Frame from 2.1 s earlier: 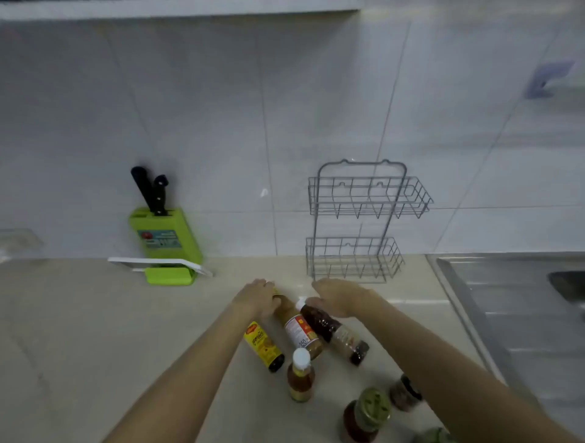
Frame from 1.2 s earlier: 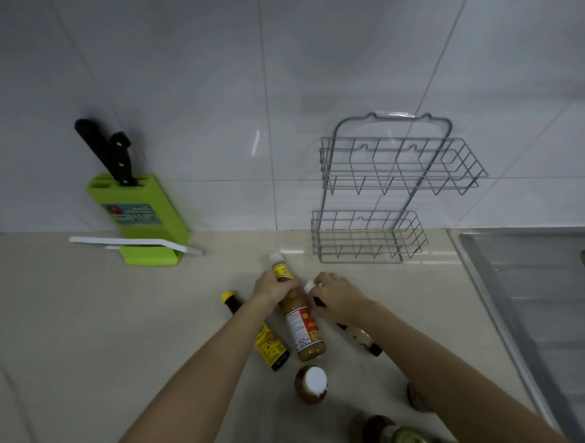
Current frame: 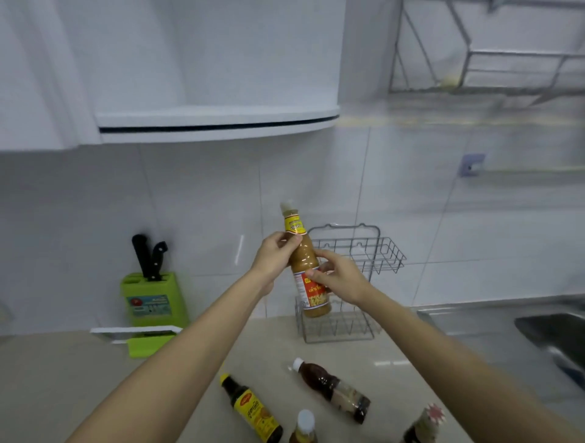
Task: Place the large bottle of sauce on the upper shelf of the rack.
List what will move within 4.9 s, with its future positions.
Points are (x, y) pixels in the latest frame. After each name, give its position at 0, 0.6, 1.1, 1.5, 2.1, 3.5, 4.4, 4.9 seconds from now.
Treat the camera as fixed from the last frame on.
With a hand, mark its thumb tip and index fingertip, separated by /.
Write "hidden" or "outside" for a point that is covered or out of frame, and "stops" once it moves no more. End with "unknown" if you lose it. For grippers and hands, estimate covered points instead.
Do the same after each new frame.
large tan sauce bottle with red label: (304, 265) (314, 238) (315, 227) (318, 223) (316, 220) (314, 224) stops
left hand: (301, 234)/(300, 235) (317, 212)/(309, 212) (319, 208)/(314, 207) (289, 224)/(290, 235) (289, 235)/(307, 244) stops
right hand: (307, 271)/(311, 252) (312, 247)/(319, 226) (311, 240)/(316, 229) (313, 232)/(320, 223) (309, 233)/(320, 225) (312, 209)/(314, 205) (314, 215)/(313, 216) (312, 215)/(315, 210)

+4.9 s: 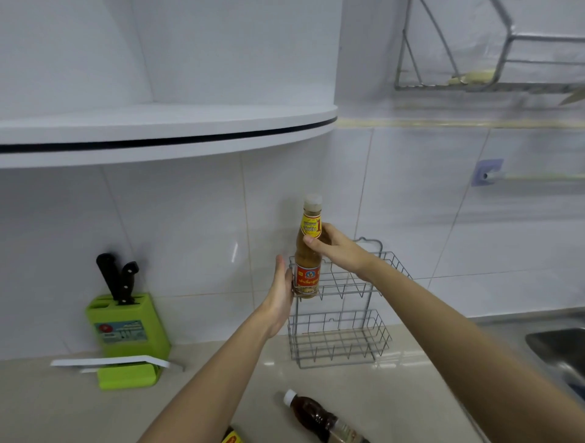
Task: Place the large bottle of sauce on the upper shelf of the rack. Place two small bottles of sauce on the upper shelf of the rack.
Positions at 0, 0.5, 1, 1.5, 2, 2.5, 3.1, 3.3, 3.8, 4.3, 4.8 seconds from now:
Maggi bottle with yellow cap: (232, 438) (232, 438) (232, 438) outside outside (242, 441) (282, 395) (294, 359) (337, 267) (338, 241) (336, 265)
brown fish sauce bottle with white cap: (325, 425) (325, 425) (325, 425) (325, 429) (326, 437) (337, 421) (339, 399) (341, 363) (381, 262) (370, 229) (357, 255)
left hand: (283, 255)/(303, 264) (276, 262)/(283, 271) (250, 333)/(257, 337) (234, 440)/outside (228, 417)/(207, 434) (235, 401)/(227, 395) (289, 364)/(279, 351) (305, 330)/(298, 314) (346, 231)/(343, 217) (343, 211)/(341, 204) (342, 227)/(342, 221)
right hand: (305, 235)/(308, 227) (320, 255)/(331, 239) (309, 380)/(313, 370) (321, 437)/(319, 411) (300, 420)/(298, 392) (309, 411)/(299, 380) (340, 372)/(343, 353) (345, 335)/(348, 317) (389, 230)/(386, 215) (379, 201)/(374, 188) (358, 230)/(356, 218)

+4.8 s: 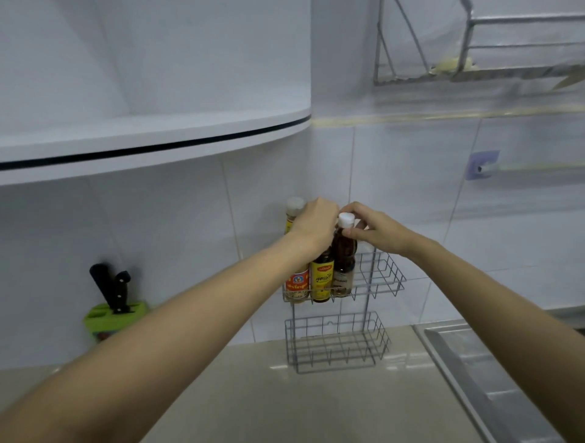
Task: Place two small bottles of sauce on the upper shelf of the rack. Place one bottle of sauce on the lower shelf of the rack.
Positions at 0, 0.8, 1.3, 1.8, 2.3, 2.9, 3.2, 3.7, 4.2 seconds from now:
left hand: (326, 229)/(326, 223) (322, 234)/(325, 226) (324, 233)/(324, 231) (324, 230)/(323, 230) (325, 227)/(323, 231) (312, 312)/(310, 316) (297, 406)/(295, 410) outside outside
right hand: (344, 232)/(341, 219) (341, 234)/(343, 221) (342, 234)/(344, 224) (341, 235)/(345, 229) (344, 240)/(349, 227) (357, 331)/(359, 315) outside/(336, 432) outside outside

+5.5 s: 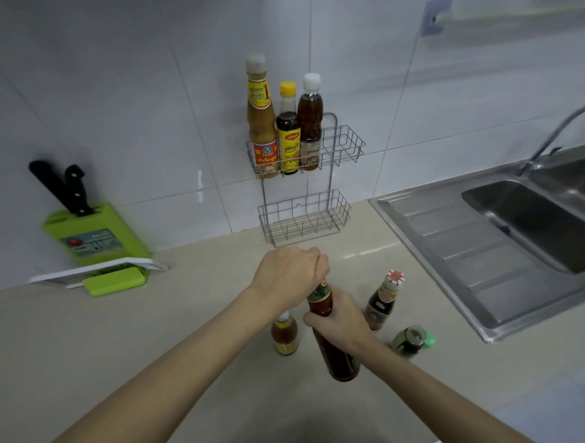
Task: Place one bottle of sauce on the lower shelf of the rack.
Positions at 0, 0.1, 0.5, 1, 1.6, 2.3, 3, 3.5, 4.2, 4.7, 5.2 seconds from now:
red sauce bottle with gold cap: (331, 331) (332, 335) (340, 349) (344, 338) (338, 335) (336, 312) (260, 222) (255, 205) (269, 200) stops
left hand: (321, 254)/(309, 266) (322, 250)/(307, 265) (329, 260)/(309, 277) (327, 256)/(307, 276) (329, 248)/(307, 268) (333, 252)/(336, 245) (237, 189)/(229, 197) (240, 195)/(232, 198) (273, 181)/(262, 172) (271, 184)/(263, 175) (270, 184)/(266, 179)
right hand: (308, 319)/(318, 313) (309, 324)/(317, 318) (318, 345)/(319, 336) (321, 332)/(326, 329) (316, 326)/(319, 322) (316, 318)/(313, 309) (295, 241)/(281, 220) (283, 235)/(281, 205) (280, 224)/(273, 203) (279, 224)/(271, 204) (281, 232)/(273, 202)

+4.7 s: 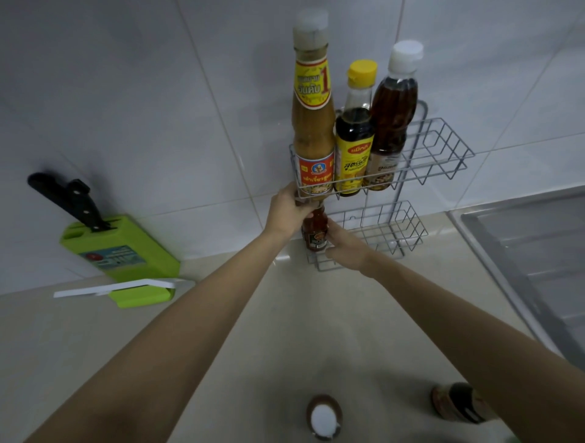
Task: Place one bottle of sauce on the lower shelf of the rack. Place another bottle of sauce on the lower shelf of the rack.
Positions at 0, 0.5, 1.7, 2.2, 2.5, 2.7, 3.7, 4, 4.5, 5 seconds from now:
red sauce bottle with gold cap: (314, 226) (315, 225) (319, 239) stops
dark sauce bottle with red-and-white cap: (463, 403) (463, 403) (463, 403) (463, 403) (463, 403) (463, 403) (464, 404) outside outside outside
orange chili sauce bottle with yellow label: (324, 417) (324, 417) (324, 417) (343, 405) (351, 398) stops
left hand: (320, 201)/(310, 187) (318, 200)/(313, 191) (305, 431)/(325, 405) (354, 426)/(352, 407) (355, 437)/(356, 375) (390, 415)/(384, 340) (518, 361)/(479, 347) (478, 334)/(405, 358) (432, 342)/(376, 346) (439, 340)/(371, 335)
right hand: (326, 252)/(318, 222) (329, 263)/(321, 219) (360, 427)/(338, 394) (343, 432)/(346, 390) (360, 427)/(365, 382) (397, 430)/(391, 406) (463, 382)/(456, 373) (431, 390)/(428, 409) (409, 400)/(400, 422) (415, 401)/(390, 436)

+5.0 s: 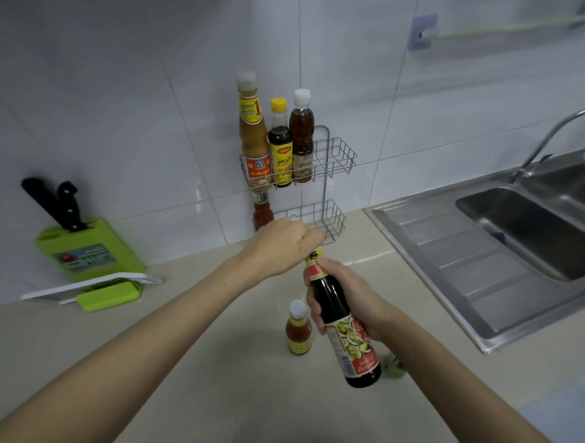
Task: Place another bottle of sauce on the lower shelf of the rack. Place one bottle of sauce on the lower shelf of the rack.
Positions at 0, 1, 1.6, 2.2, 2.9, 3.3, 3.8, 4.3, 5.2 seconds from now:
dark sauce bottle with red-and-white cap: (340, 320) (279, 210) stops
orange chili sauce bottle with yellow label: (298, 329) (298, 329) (298, 329) (298, 329) (298, 329) (298, 329) (300, 330) (292, 320) (308, 315)
left hand: (325, 231)/(297, 252) (277, 194)/(269, 186) (282, 205)/(278, 199) (287, 198)/(283, 200) (278, 204)/(279, 202) (274, 240)/(281, 232) (306, 318)/(307, 306) (291, 266)/(279, 275) (299, 234)/(276, 259)
right hand: (314, 259)/(306, 286) (309, 203)/(296, 217) (306, 191)/(282, 213) (303, 181)/(288, 211) (300, 182)/(286, 210) (305, 194)/(295, 208) (314, 325)/(299, 315) (285, 322)/(280, 307) (300, 287)/(276, 324)

